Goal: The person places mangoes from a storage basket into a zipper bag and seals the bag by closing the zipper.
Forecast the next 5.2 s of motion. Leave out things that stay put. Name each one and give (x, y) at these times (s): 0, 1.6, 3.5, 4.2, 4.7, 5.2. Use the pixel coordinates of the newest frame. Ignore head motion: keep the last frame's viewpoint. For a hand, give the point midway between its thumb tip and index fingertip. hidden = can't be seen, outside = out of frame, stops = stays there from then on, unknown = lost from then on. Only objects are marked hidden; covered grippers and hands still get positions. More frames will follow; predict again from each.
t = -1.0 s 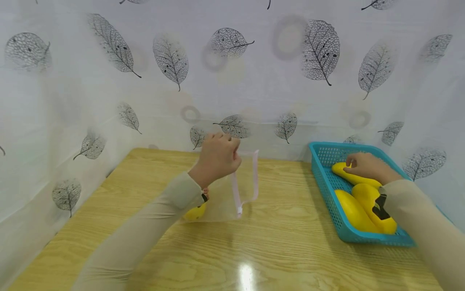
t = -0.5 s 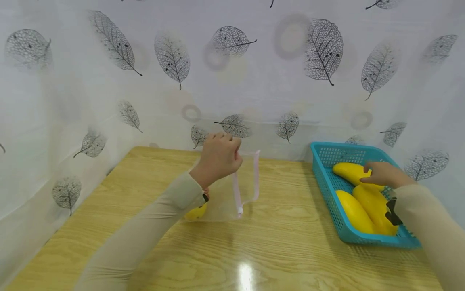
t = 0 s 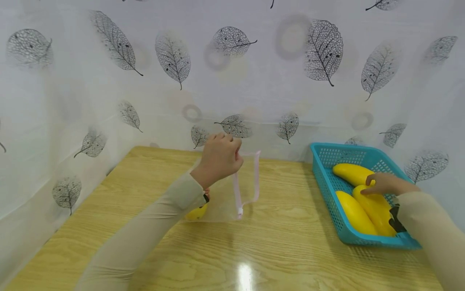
plump yellow mango: (375, 209) (374, 209) hidden hidden (360, 196) (359, 193)

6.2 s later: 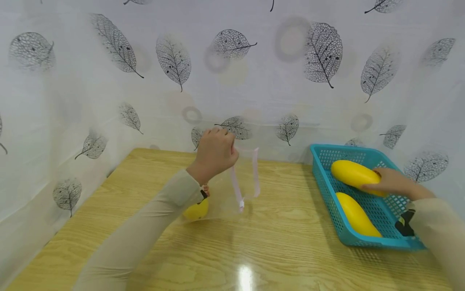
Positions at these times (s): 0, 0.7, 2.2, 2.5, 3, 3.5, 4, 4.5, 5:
clear zipper bag with pink seal: (224, 188) (226, 183) (228, 180) (228, 181) (229, 179) (229, 180) (230, 179) (231, 176) (230, 174)
plump yellow mango: (360, 178) (340, 156) (277, 166) (266, 172) (262, 178) (245, 189) (245, 189) (242, 186) (240, 187)
yellow mango: (196, 208) (202, 204) (205, 203) (207, 203) (210, 202) (208, 202) stops
left hand: (228, 149) (230, 142) (233, 139) (233, 139) (233, 135) (232, 134) (232, 135) (232, 136) (228, 133)
right hand: (367, 182) (347, 159) (285, 168) (275, 172) (272, 173) (273, 177) (275, 181) (273, 173) (271, 180)

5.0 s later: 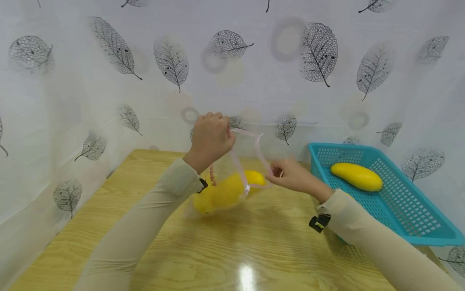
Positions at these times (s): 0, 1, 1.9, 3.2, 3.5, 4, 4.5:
clear zipper bag with pink seal: (228, 173) (232, 168) (235, 158) (236, 169) (235, 165) (230, 170) (230, 175)
plump yellow mango: (238, 186) (238, 182) (235, 176) (240, 176) (236, 174) (227, 182) (230, 185)
yellow mango: (205, 199) (213, 197) (221, 191) (218, 195) (220, 192) (207, 202) (207, 200)
left hand: (225, 133) (228, 130) (220, 119) (228, 136) (223, 129) (219, 131) (224, 135)
right hand: (269, 179) (261, 164) (265, 146) (261, 151) (261, 145) (263, 162) (300, 155)

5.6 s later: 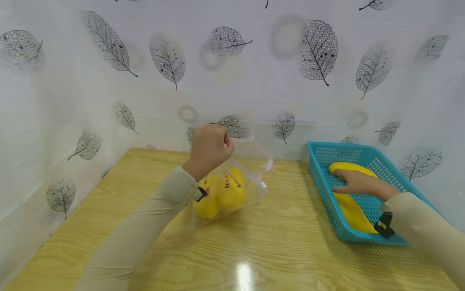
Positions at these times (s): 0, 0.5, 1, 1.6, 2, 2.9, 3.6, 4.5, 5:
long yellow mango: (353, 212) (353, 212) (353, 212) (353, 212) (354, 211) (354, 206) (355, 207) (353, 201) (351, 198)
right hand: (330, 183) (336, 191) (339, 196) (340, 200) (339, 200) (341, 201) (357, 206) unknown

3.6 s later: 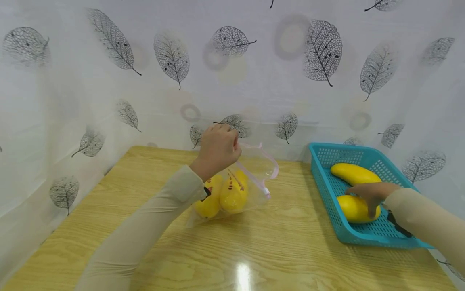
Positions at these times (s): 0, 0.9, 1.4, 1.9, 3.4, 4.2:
long yellow mango: (357, 209) (355, 203) (353, 199) (353, 200) (357, 187) (355, 169)

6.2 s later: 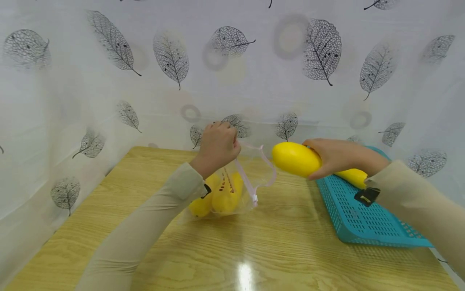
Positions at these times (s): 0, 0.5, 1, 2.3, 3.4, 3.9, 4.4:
plump yellow mango: (227, 193) (228, 193) (226, 194) (223, 199) (219, 198) (224, 196) (227, 197)
long yellow mango: (299, 160) (282, 165) (265, 169) (241, 172) (224, 172) stops
right hand: (303, 165) (287, 169) (274, 173) (267, 170) (270, 177) (266, 165) (277, 171)

